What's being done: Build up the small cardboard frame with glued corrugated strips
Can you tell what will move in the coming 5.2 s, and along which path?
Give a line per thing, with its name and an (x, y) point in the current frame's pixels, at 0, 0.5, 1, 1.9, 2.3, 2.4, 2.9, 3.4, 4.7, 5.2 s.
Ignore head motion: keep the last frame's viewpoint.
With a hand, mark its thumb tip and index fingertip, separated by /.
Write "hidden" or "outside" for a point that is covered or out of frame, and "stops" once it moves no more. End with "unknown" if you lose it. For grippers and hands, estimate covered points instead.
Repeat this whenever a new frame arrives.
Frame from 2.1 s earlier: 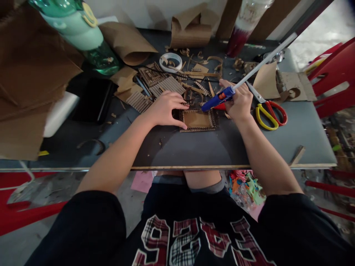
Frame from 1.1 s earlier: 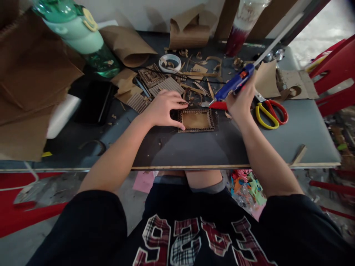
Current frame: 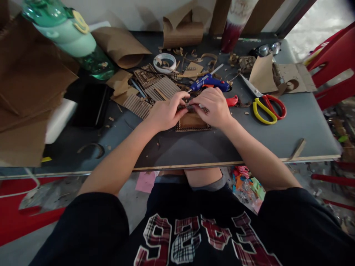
left hand: (184, 109)/(187, 97) (186, 105)/(188, 103) (187, 108)/(184, 108) (183, 109)/(184, 107) (182, 108)/(184, 107) (181, 105)/(184, 103) (184, 107)/(186, 99) (179, 104)/(180, 94) (182, 112)/(182, 108) (183, 112)/(185, 104)
right hand: (194, 105)/(189, 103) (198, 107)/(194, 106) (198, 107)/(193, 107) (199, 109)/(198, 112) (199, 109)/(197, 111) (200, 108)/(194, 109) (202, 108)/(192, 100) (201, 98)/(195, 95) (201, 99)/(196, 98) (201, 104)/(197, 101)

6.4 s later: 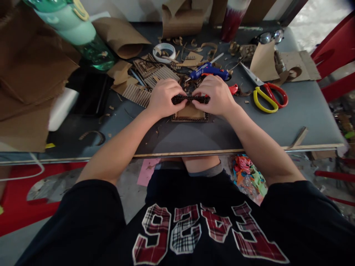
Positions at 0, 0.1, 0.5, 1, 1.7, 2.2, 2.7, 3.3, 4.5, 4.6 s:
left hand: (186, 101)/(186, 98) (186, 101)/(186, 97) (184, 102)/(187, 97) (186, 102)/(188, 98) (182, 101)/(187, 95) (182, 99)/(186, 97) (187, 102)/(188, 98) (188, 102)/(188, 100) (189, 102)/(191, 99) (189, 102)/(193, 98)
right hand: (193, 100)/(192, 97) (192, 100)/(191, 97) (193, 100)/(191, 97) (192, 101)/(189, 99) (193, 98)/(190, 97) (192, 99)/(190, 98) (192, 100)/(189, 100) (193, 102)/(190, 101) (210, 80)/(212, 67) (209, 81)/(213, 68)

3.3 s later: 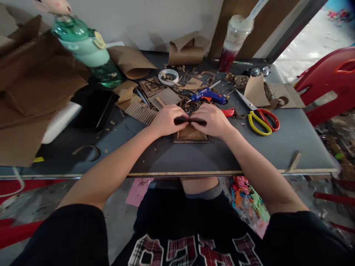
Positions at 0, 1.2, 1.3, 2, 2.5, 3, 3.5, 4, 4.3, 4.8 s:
blue hot glue gun: (206, 94) (206, 93) (205, 94) (209, 90) (215, 88) (214, 99) (211, 104) (212, 106) (213, 106) (219, 88)
right hand: (193, 122)/(189, 120) (209, 104)/(211, 92) (208, 104)/(211, 93) (210, 98)/(215, 94) (215, 99)/(217, 90) (215, 104)/(214, 95) (212, 103)/(207, 94) (215, 101)/(206, 94) (220, 99)/(206, 95) (218, 96)/(225, 70)

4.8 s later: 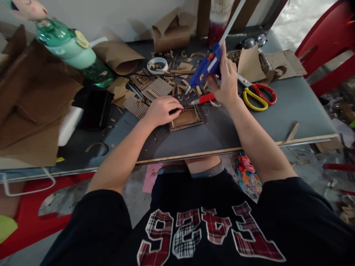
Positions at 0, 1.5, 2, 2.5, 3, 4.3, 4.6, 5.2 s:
blue hot glue gun: (206, 67) (194, 77) stops
left hand: (181, 110)/(183, 109) (177, 105)/(184, 108) (177, 111)/(183, 100) (175, 108)/(183, 104) (178, 107)/(182, 106) (177, 107)/(180, 105) (177, 107)/(180, 105) (178, 107)/(181, 108)
right hand: (206, 75)/(211, 46) (193, 105)/(188, 109) (193, 102)/(186, 104) (191, 104)/(192, 110) (189, 106)/(182, 102) (199, 112)/(195, 107) (199, 112)/(194, 107) (198, 113)/(191, 108)

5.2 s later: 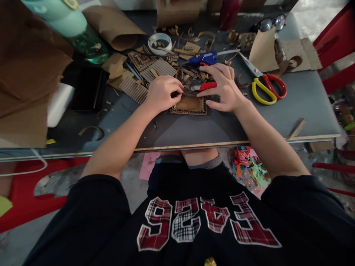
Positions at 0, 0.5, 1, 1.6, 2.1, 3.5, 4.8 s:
small rectangular cardboard frame: (189, 103) (190, 105) (190, 102) (190, 102) (191, 101) (195, 71) (191, 110)
corrugated cardboard strip: (190, 94) (190, 94) (191, 93) (191, 93) (191, 92) (199, 53) (188, 99)
left hand: (182, 94)/(184, 96) (182, 94)/(182, 96) (176, 83)/(181, 84) (183, 96)/(189, 93) (186, 116)/(192, 84) (187, 91)/(164, 44) (178, 76)/(182, 77)
right hand: (202, 102)/(195, 96) (205, 100)/(198, 92) (217, 78)/(209, 79) (207, 91)/(201, 82) (203, 95)/(200, 87) (203, 95)/(220, 49) (211, 85)/(207, 72)

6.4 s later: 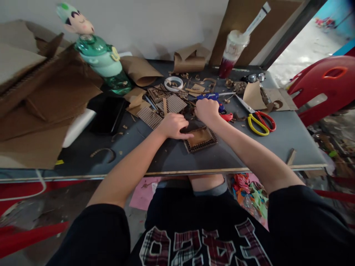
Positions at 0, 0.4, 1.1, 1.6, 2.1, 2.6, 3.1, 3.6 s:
small rectangular cardboard frame: (200, 138) (201, 136) (202, 127) (202, 127) (198, 129) stops
corrugated cardboard strip: (197, 129) (199, 127) (204, 120) (204, 120) (197, 121) (197, 125) stops
thin corrugated cardboard strip: hidden (200, 114) (194, 117) (198, 114) (188, 107) (194, 114) stops
left hand: (193, 137)/(182, 129) (195, 146)/(196, 123) (201, 122)/(199, 113) (194, 111)/(194, 112) (186, 104)/(188, 106) (189, 106)/(187, 110) (190, 107)/(189, 110) (193, 110)/(189, 111)

